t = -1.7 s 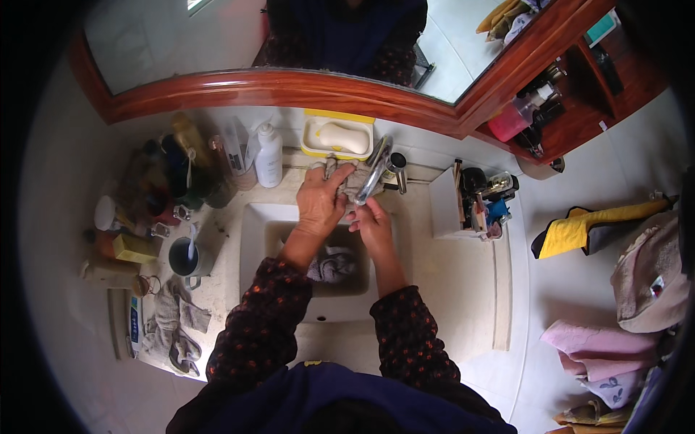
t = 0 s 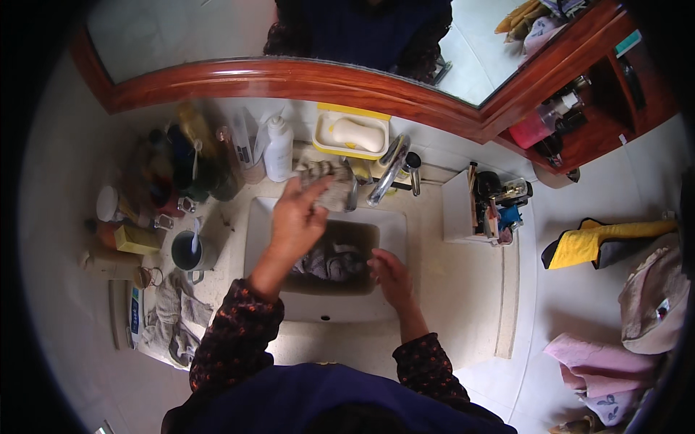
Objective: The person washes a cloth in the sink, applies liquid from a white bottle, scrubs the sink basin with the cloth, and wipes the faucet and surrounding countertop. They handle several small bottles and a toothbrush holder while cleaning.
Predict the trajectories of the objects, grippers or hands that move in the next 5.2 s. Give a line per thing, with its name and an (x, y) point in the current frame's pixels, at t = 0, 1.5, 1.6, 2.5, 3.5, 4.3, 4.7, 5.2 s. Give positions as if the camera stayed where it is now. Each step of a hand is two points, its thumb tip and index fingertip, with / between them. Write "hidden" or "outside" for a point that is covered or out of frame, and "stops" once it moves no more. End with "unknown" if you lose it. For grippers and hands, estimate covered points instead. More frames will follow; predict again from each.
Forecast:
beige cleaning rag: (329, 182) (311, 160) (326, 195) (229, 328) (393, 378) (417, 384) (399, 351) (414, 385)
white pump bottle: (278, 151) (278, 151) (278, 151) (290, 164) (412, 277) (393, 325) (297, 299) (322, 274)
left hand: (319, 213)/(328, 184) (323, 180)/(325, 165) (323, 205)/(323, 194) (228, 338)/(223, 318) (386, 329)/(378, 293) (399, 356)/(409, 300) (315, 300)/(311, 268) (369, 279)/(359, 283)
right hand: (375, 262)/(373, 253) (379, 310)/(379, 301) (373, 303)/(373, 293) (290, 143)/(300, 146) (451, 258)/(417, 280) (406, 333)/(406, 319) (379, 363)/(384, 340) (373, 337)/(404, 305)

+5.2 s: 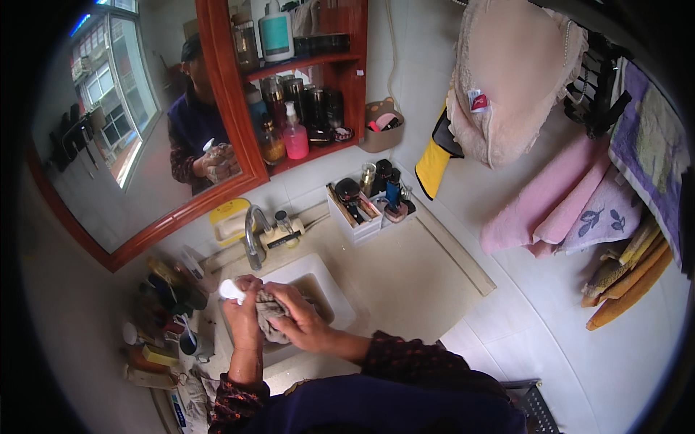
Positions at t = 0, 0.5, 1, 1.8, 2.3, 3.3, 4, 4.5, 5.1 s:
beige cleaning rag: (271, 317) (287, 314) (306, 319) (300, 317) (311, 282) (296, 288) (291, 288) (276, 298) (292, 288)
white pump bottle: (241, 299) (260, 329) (263, 323) (259, 304) (239, 295) (236, 290) (236, 299) (247, 316) (235, 289)
left hand: (255, 285)/(252, 290) (253, 319)/(253, 320) (228, 290)/(228, 267) (207, 279)/(229, 291) (160, 255)/(186, 274) (173, 265)/(187, 268) (155, 291)/(192, 316) (179, 291)/(209, 316) (151, 284)/(181, 301)
right hand: (273, 316)/(268, 285) (271, 302)/(258, 296) (292, 312)/(279, 312) (304, 284)/(287, 288) (318, 256)/(293, 266) (287, 286)/(282, 271) (273, 270)/(266, 268) (268, 292)/(261, 288) (289, 261)/(268, 272)

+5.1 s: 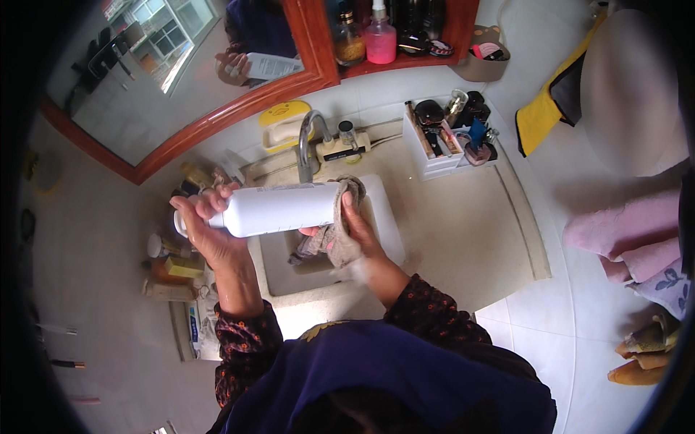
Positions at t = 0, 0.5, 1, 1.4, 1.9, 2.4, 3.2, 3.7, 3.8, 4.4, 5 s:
beige cleaning rag: (344, 225) (359, 223) (317, 215) (367, 255) (376, 248) (308, 180) (345, 228) (335, 267) (342, 272) (464, 272) (465, 274)
white pump bottle: (274, 209) (291, 219) (279, 215) (332, 264) (297, 226) (280, 217) (289, 233) (317, 209) (329, 206) (480, 122) (474, 110)
left hand: (169, 204)/(204, 223) (196, 203)/(222, 223) (227, 177)/(255, 204) (277, 214)/(289, 249) (213, 156)/(249, 159) (205, 179)/(239, 210) (164, 219)/(202, 237) (197, 182)/(228, 211) (206, 168)/(237, 199) (485, 77)/(483, 86) (489, 68)/(484, 76)
right hand: (347, 187)/(318, 194) (369, 188)/(348, 187) (307, 219)/(315, 183) (332, 215)/(315, 230) (354, 251)/(339, 230) (301, 195)/(302, 161) (342, 197)/(313, 209) (332, 216)/(295, 227) (336, 221)/(307, 232) (457, 265)/(463, 262) (459, 269)/(466, 266)

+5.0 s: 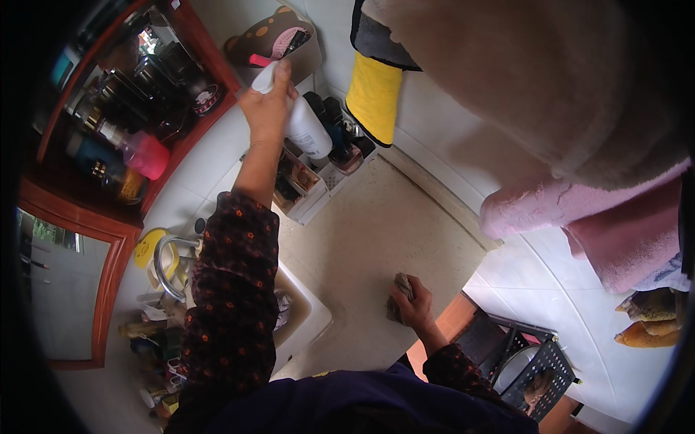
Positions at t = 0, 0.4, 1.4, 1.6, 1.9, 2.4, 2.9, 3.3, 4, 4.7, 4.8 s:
white pump bottle: (303, 125) (313, 143) (232, 202) (235, 201) (249, 186) (248, 185) (234, 196) (321, 134) (341, 138) (375, 139) (383, 141)
small pink perfume bottle: (346, 159) (346, 159) (346, 159) (346, 159) (346, 159) (377, 188) (383, 191) (378, 198) (378, 199) (387, 208) (391, 208)
left hand: (290, 64)/(295, 75) (319, 96)/(312, 98) (204, 160)/(210, 164) (214, 166)/(220, 174) (236, 159)/(231, 162) (255, 181)/(238, 174) (244, 196)/(223, 186) (334, 139)/(309, 119) (349, 132)/(333, 112) (385, 149)/(371, 120) (394, 154)/(379, 122)
right hand: (394, 289)/(402, 278) (395, 291)/(402, 280) (399, 288)/(407, 277) (400, 288)/(407, 277) (394, 292)/(404, 277) (372, 202)/(389, 169) (383, 204)/(392, 175) (381, 212)/(384, 182) (377, 213)/(383, 183) (385, 218)/(400, 189) (390, 217)/(404, 191)

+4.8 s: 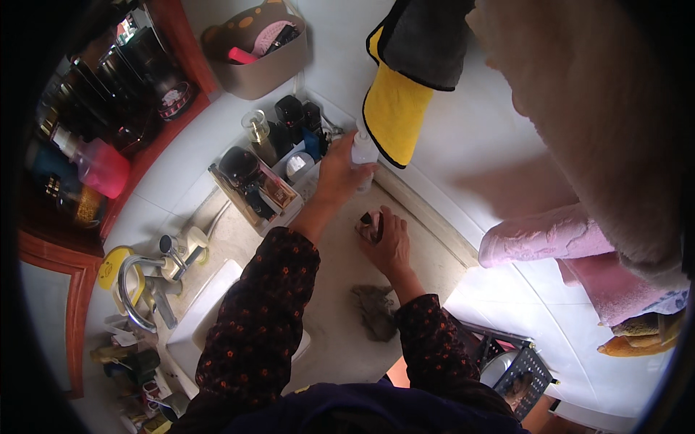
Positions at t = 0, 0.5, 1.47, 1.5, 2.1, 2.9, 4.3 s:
small pink perfume bottle: (370, 226) (376, 194) stops
translucent pink cup with white packets: (132, 335) (132, 335) (132, 335) (132, 335) (132, 335) (139, 334) outside
left hand: (375, 168)/(360, 133) (272, 274)/(262, 257) outside outside outside outside outside
right hand: (367, 234)/(383, 207) (372, 206)/(387, 188) (256, 303)/(247, 282) (252, 298)/(245, 276) (259, 337)/(257, 328) (156, 328)/(145, 316) (252, 329)/(244, 319)

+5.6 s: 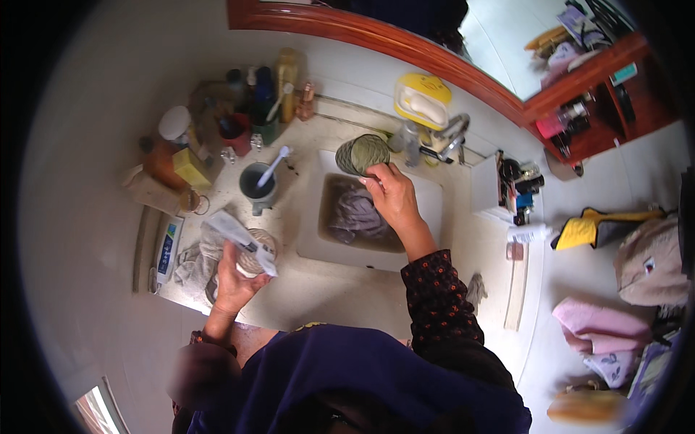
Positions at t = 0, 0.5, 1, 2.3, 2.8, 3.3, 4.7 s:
wet purple-gray cloth: (357, 213) (357, 213) (357, 213) (338, 214) (374, 224) (339, 211) (359, 218)
translucent pink cup with white packets: (252, 251) (340, 230) (465, 239) (488, 237) stops
translucent olive-green cup: (363, 155) (394, 233) (500, 257) (506, 251) stops
left hand: (270, 273)/(245, 238) (342, 256)/(328, 216) (449, 261)/(454, 223) (332, 187)/(346, 201) (359, 207)/(357, 216) (335, 183)/(350, 200) (345, 200)/(353, 205)
right hand: (366, 179)/(373, 172) (392, 236)/(396, 236) (493, 265)/(498, 263) (329, 234)/(334, 226) (386, 204)/(392, 203) (332, 229)/(335, 217) (364, 196)/(373, 193)

